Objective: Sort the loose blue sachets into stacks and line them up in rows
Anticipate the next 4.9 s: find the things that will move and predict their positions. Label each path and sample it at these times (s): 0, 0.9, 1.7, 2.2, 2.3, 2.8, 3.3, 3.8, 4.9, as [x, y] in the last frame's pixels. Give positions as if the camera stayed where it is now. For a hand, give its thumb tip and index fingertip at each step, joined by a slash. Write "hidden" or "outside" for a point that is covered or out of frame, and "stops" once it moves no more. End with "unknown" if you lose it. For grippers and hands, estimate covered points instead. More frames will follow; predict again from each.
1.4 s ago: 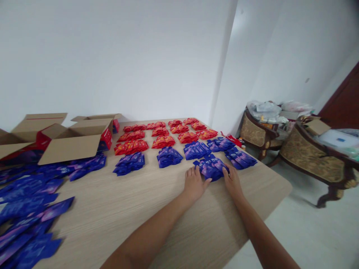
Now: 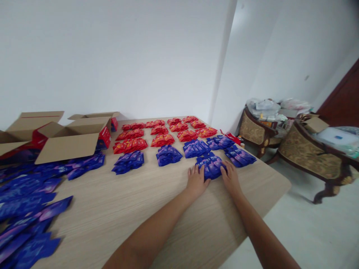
left hand: [210, 180]/[204, 166] [207, 181]/[202, 168] [208, 180]/[205, 165] [213, 178]/[207, 160] stops
right hand: [222, 168]/[221, 161] [219, 173]/[212, 168] [219, 170]/[214, 166] [219, 170]/[213, 166] [219, 170]/[213, 166] [220, 169]/[214, 164] [224, 159]/[223, 155] [225, 160]/[223, 159] [220, 171]/[214, 164]

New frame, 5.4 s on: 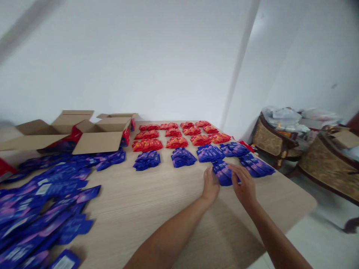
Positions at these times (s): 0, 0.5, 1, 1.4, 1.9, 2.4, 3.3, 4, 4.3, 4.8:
blue sachet: [83, 197] [83, 197] [94, 190] [151, 192] [148, 207] [147, 210] [149, 204] [138, 196] [136, 198] [143, 203]
left hand: [215, 187]/[213, 168] [123, 189]/[122, 175] [103, 189]/[107, 185] [142, 201]/[154, 195] [147, 194]/[148, 186] [144, 192]/[147, 195] [153, 199]/[155, 207] [144, 199]/[145, 200] [148, 204]/[147, 205] [151, 206]/[154, 200]
right hand: [231, 175]/[225, 167] [163, 193]/[157, 192] [152, 198]/[144, 197] [155, 184]/[147, 190] [147, 193]/[147, 192] [147, 195]/[149, 203] [158, 185]/[159, 188] [148, 197]/[154, 181] [147, 200]/[153, 180] [154, 204]/[156, 184]

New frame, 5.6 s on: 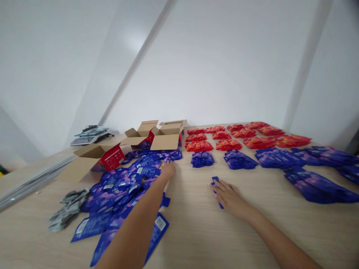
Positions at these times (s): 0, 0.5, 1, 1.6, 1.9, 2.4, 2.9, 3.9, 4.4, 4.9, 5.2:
blue sachet: [219, 193] [229, 193] [229, 193] [229, 193] [229, 193] [229, 193] [229, 193] [229, 193] [229, 193] [229, 193] hidden
blue sachet: hidden hidden [179, 178] [213, 206] [210, 206] [214, 198] [217, 211] [213, 184] [222, 186] [226, 194] [225, 190]
blue sachet: hidden hidden hidden hidden [178, 176] [197, 185] [209, 202] [207, 175] [219, 179] [224, 191] hidden
left hand: [172, 165]/[172, 162] [178, 174]/[175, 172] [187, 181]/[179, 175] [202, 197]/[194, 182] [188, 189]/[188, 180] [203, 184]/[200, 181] [205, 180]/[205, 192] [214, 190]/[211, 199] [215, 192]/[208, 204] [199, 182]/[198, 191] [177, 176]/[171, 174]
right hand: [216, 194]/[211, 185] [223, 187]/[218, 180] [226, 185]/[219, 179] [214, 196]/[209, 190] [206, 209]/[204, 190] [208, 192]/[208, 189] [208, 186]/[212, 202] [213, 187]/[213, 191] [220, 178]/[220, 183] [221, 187]/[219, 176] [218, 193]/[214, 183]

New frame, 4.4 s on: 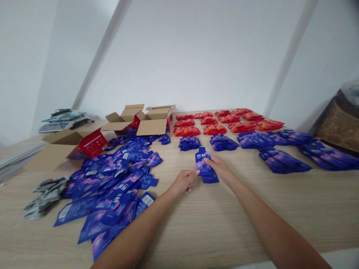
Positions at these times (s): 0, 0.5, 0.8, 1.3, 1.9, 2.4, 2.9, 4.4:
blue sachet: [203, 162] [207, 171] [207, 168] stops
blue sachet: [203, 161] [207, 171] hidden hidden hidden hidden hidden hidden
blue sachet: [154, 160] [154, 160] [152, 157] [171, 155] [180, 158] [185, 157] [192, 155] [221, 167]
left hand: [199, 171]/[192, 182] [185, 164]/[184, 172] [164, 160]/[158, 158] [170, 162]/[170, 158] [180, 163]/[175, 163] unknown
right hand: [204, 159]/[204, 164] [204, 167]/[204, 158] [202, 173]/[199, 164] [197, 169]/[192, 165] [195, 171]/[190, 171] [194, 168]/[193, 163] [193, 168]/[194, 172] [219, 154]/[218, 161]

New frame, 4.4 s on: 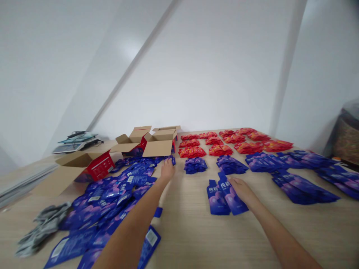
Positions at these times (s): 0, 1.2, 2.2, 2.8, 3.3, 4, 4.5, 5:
blue sachet: [232, 195] [237, 208] [237, 208] [237, 208] [237, 208] [237, 208] [250, 219] [259, 226]
blue sachet: [170, 161] [174, 188] [220, 195] [228, 202] [227, 201] [227, 201] [227, 201] hidden
blue sachet: hidden [174, 163] [174, 163] [173, 163] [180, 194] [223, 203] [232, 204] [239, 210]
left hand: [174, 167]/[173, 160] [191, 198]/[183, 188] [197, 182]/[199, 190] [177, 173]/[175, 167] [179, 196]/[175, 190] [222, 203]/[217, 197] [157, 252]/[157, 222] [166, 190]/[165, 182]
right hand: [229, 178]/[228, 187] [219, 186]/[215, 182] [224, 176]/[221, 183] [224, 186]/[224, 181] [224, 181]/[221, 177] unknown

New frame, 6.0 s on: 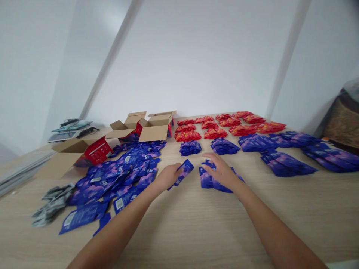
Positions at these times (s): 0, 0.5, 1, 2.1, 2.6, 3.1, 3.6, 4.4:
blue sachet: [181, 173] [198, 174] [208, 176] [194, 180] [223, 174] [225, 180] [228, 181] [228, 181]
blue sachet: hidden hidden hidden [153, 163] [153, 163] [163, 167] [165, 171] [214, 174]
left hand: [182, 169]/[181, 171] [192, 171]/[186, 174] [185, 158]/[182, 171] [199, 169]/[195, 167] [177, 161]/[176, 164] [170, 170]/[170, 166] [164, 176]/[168, 169] [216, 170]/[213, 169]
right hand: [206, 165]/[203, 156] [207, 168]/[204, 163] [204, 168]/[209, 174] [203, 163]/[201, 167] [222, 152]/[220, 159] [221, 157]/[220, 162] [220, 155]/[218, 158] [213, 156]/[215, 161]

